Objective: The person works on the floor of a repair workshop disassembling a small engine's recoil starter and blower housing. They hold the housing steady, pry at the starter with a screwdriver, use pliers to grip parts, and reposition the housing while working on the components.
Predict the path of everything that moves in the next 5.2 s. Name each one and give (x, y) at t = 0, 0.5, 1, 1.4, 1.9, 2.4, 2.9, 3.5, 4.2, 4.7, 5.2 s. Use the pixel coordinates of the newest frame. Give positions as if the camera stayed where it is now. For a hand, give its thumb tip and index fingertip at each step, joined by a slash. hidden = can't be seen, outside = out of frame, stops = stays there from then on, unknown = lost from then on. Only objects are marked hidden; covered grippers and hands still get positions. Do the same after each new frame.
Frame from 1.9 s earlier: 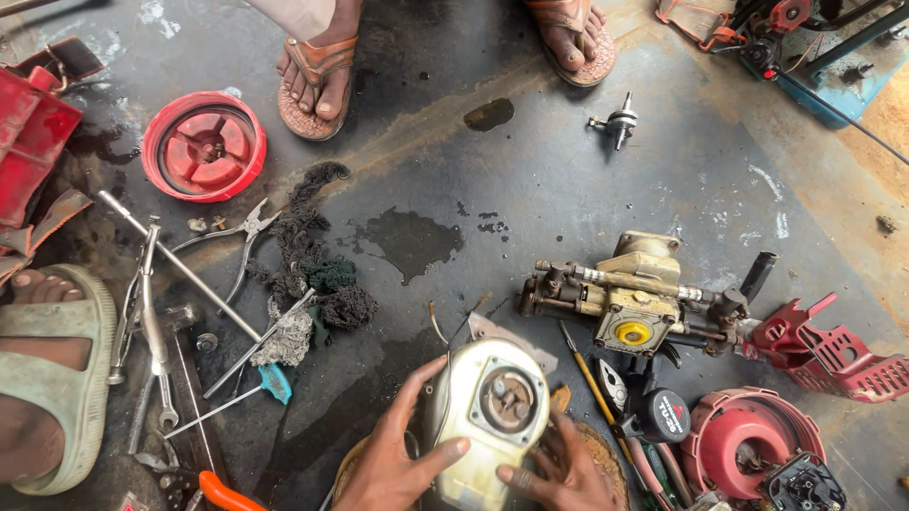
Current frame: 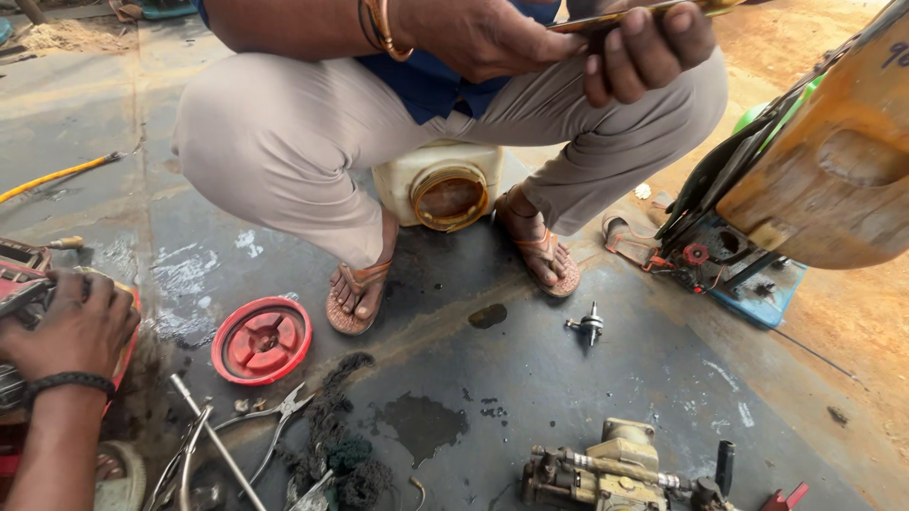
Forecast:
left hand: outside/(82, 257) (23, 287)/(122, 274) outside/(426, 510) outside outside outside outside outside outside outside outside

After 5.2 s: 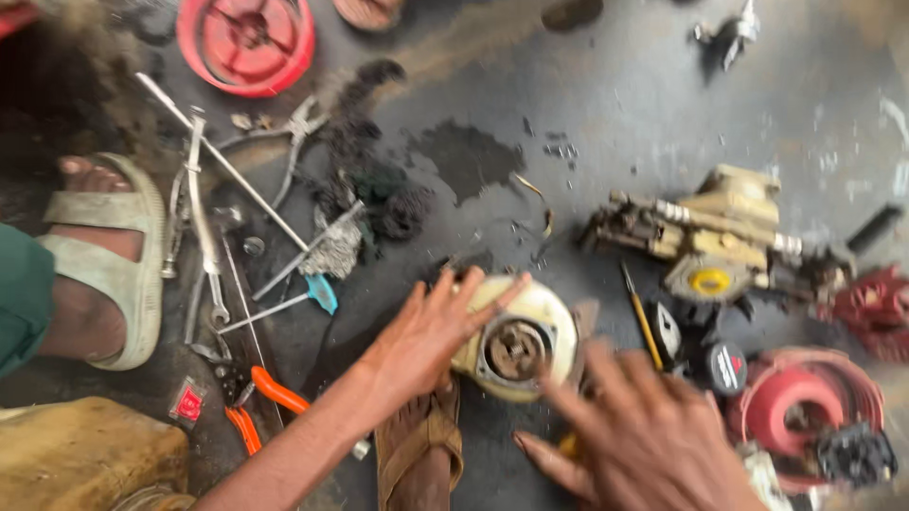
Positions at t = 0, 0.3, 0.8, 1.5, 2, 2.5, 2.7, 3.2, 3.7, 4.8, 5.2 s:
cream engine blower housing: (517, 336) (514, 334) (512, 340) (497, 343) (483, 365) (468, 358) stops
yellow T-handle wrench: (571, 446) (573, 433) (577, 412) (563, 431) (550, 448) (576, 452) (542, 443) (552, 462) (545, 448) (560, 468) (562, 475)
left hand: (437, 352)/(530, 281) (435, 369)/(526, 280) (431, 356)/(530, 288) (436, 403)/(478, 284) (440, 431)/(464, 309) (551, 459)/(577, 440) (519, 445)/(566, 434) (537, 447)/(563, 439) (536, 447)/(565, 435) (544, 449)/(564, 434) (543, 452)/(565, 432)
right hand: (536, 444)/(556, 374) (581, 478)/(544, 392) (597, 494)/(552, 430) (625, 485)/(566, 397) outside/(549, 432) outside/(556, 473) outside/(551, 471) outside/(591, 458) (576, 483)/(602, 454) (564, 501)/(578, 440) (572, 509)/(597, 431)

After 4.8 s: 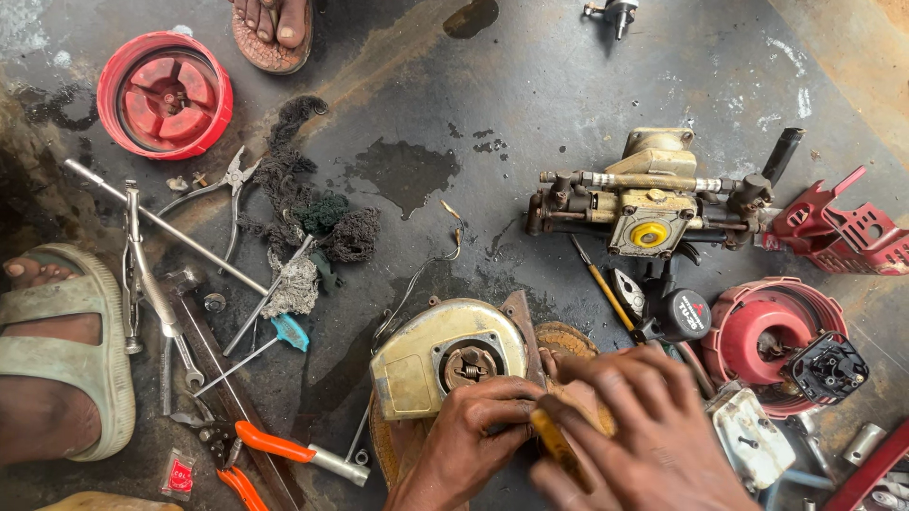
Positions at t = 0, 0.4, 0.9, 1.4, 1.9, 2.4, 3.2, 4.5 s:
yellow T-handle wrench: (555, 440) (557, 446) (557, 451) (549, 454) (581, 441) (541, 435) (529, 420) hidden
left hand: (539, 427)/(553, 407) (538, 430)/(553, 405) (531, 432)/(554, 406) (530, 434)/(551, 405) (542, 425)/(556, 404) (540, 408)/(536, 386) (537, 402)/(534, 387) (521, 401)/(531, 370)
right hand: (565, 470)/(564, 409) (572, 475)/(577, 395) (546, 476)/(560, 395) (547, 507)/(546, 440) (548, 489)/(546, 432) (586, 476)/(538, 378) (566, 476)/(529, 395) (572, 436)/(546, 386)

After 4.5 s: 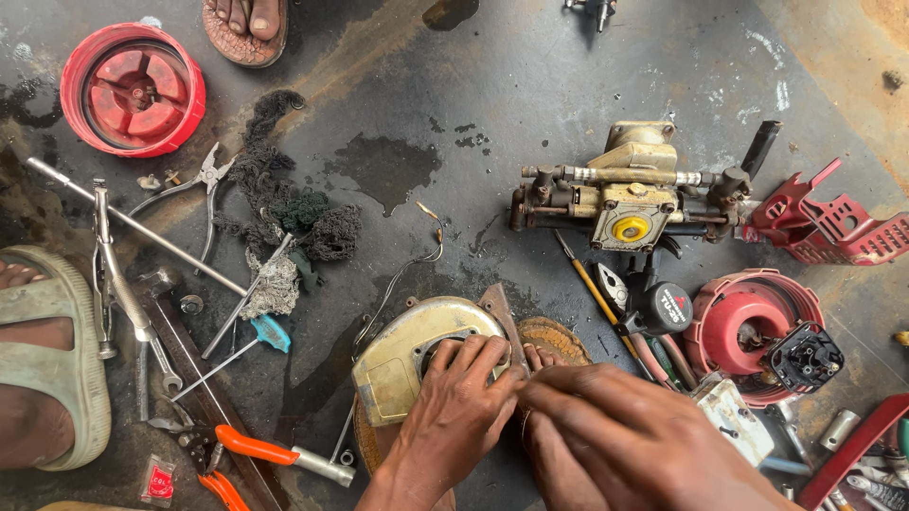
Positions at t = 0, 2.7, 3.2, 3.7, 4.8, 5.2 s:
cream engine blower housing: (429, 352) hidden hidden (447, 308) (408, 344) (415, 343)

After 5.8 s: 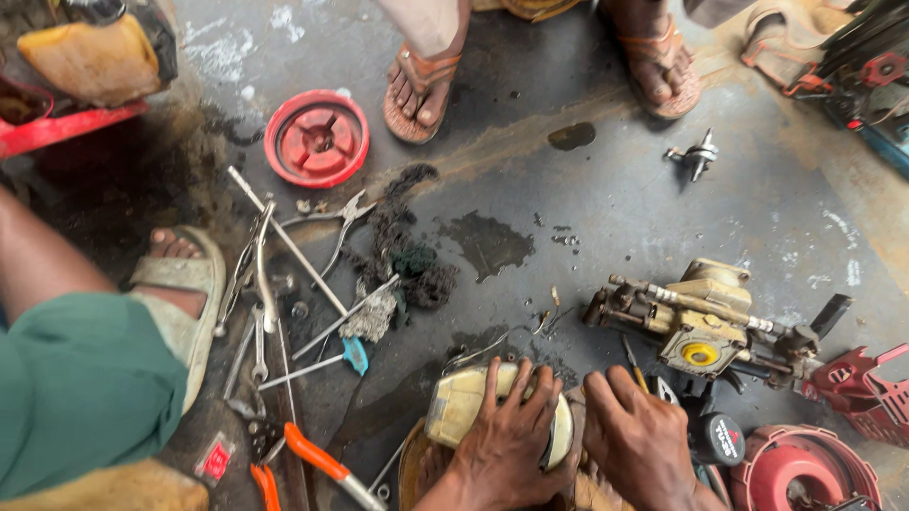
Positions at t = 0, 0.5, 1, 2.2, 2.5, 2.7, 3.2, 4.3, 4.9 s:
cream engine blower housing: (494, 413) (492, 424) (498, 430) (519, 423) (516, 417) (499, 416) (506, 419) (498, 406) (501, 401)
left hand: (571, 461)/(545, 387) (573, 466)/(549, 389) (578, 473)/(553, 388) outside/(686, 469) outside/(575, 420) (567, 510)/(503, 390) (607, 479)/(526, 364) (577, 440)/(549, 352) (559, 468)/(532, 363)
right hand: (590, 402)/(594, 390) (590, 410)/(592, 401) (586, 405)/(592, 403) (584, 424)/(596, 405) (584, 426)/(593, 406) (573, 422)/(578, 399) (592, 417)/(589, 400) (597, 420)/(614, 419) (608, 426)/(626, 435)

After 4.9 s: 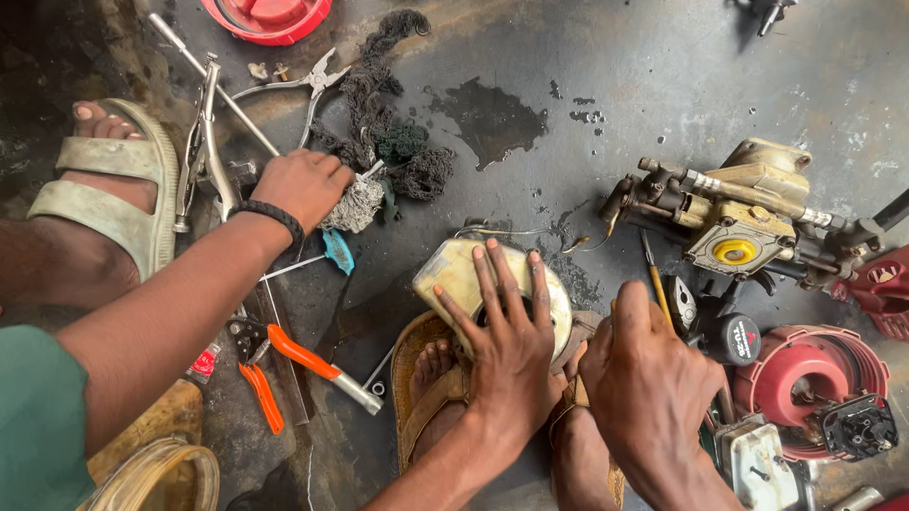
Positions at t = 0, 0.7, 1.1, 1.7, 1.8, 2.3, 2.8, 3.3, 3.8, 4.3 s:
cream engine blower housing: (491, 298) (495, 301) (512, 298) (493, 290) stops
yellow T-handle wrench: hidden hidden hidden (622, 399) (622, 392) (593, 401) (605, 394) (603, 395) (601, 409) (611, 422)
left hand: (551, 362)/(528, 258) (528, 363)/(552, 270) (511, 380)/(582, 298) (568, 392)/(609, 385) (574, 387)/(606, 382) (572, 383)/(592, 374) (570, 387)/(596, 380) (573, 385)/(598, 379) (565, 382)/(595, 378) (572, 386)/(598, 384)
right hand: (608, 323)/(627, 332) (575, 403)/(573, 394) (584, 435)/(591, 396) (600, 435)/(628, 358) (617, 435)/(639, 383) (645, 453)/(599, 384) (617, 418)/(613, 361) (592, 429)/(600, 376) (595, 458)/(599, 400) (609, 441)/(620, 366)

